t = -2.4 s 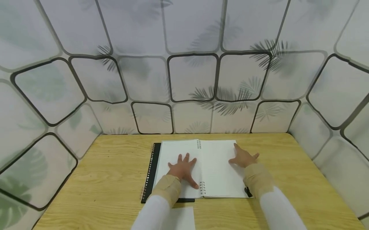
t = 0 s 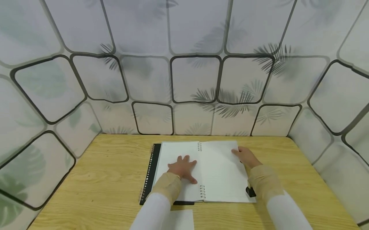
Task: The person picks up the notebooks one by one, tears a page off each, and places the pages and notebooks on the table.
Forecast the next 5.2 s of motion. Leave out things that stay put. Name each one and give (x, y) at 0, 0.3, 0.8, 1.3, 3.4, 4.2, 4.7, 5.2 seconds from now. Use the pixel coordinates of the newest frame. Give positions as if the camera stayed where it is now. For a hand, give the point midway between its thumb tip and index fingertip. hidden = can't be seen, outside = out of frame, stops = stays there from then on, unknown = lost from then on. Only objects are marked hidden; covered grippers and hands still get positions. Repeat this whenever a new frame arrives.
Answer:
white punched notebook page: (223, 171) (224, 171) (225, 177) (226, 177) hidden (239, 218) (236, 226) outside
right hand: (234, 153) (235, 150) (243, 159) (239, 172) unknown

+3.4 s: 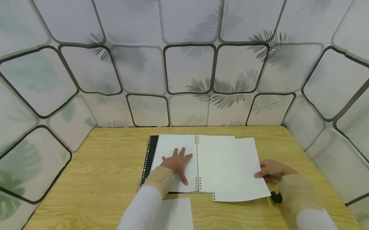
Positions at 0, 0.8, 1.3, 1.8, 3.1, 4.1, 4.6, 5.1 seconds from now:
mint green spiral notebook: (198, 163) (198, 163) (198, 163) (198, 163) (198, 164) (217, 164) (224, 161) (224, 164)
white punched notebook page: hidden (234, 205) (231, 213) (229, 219) stops

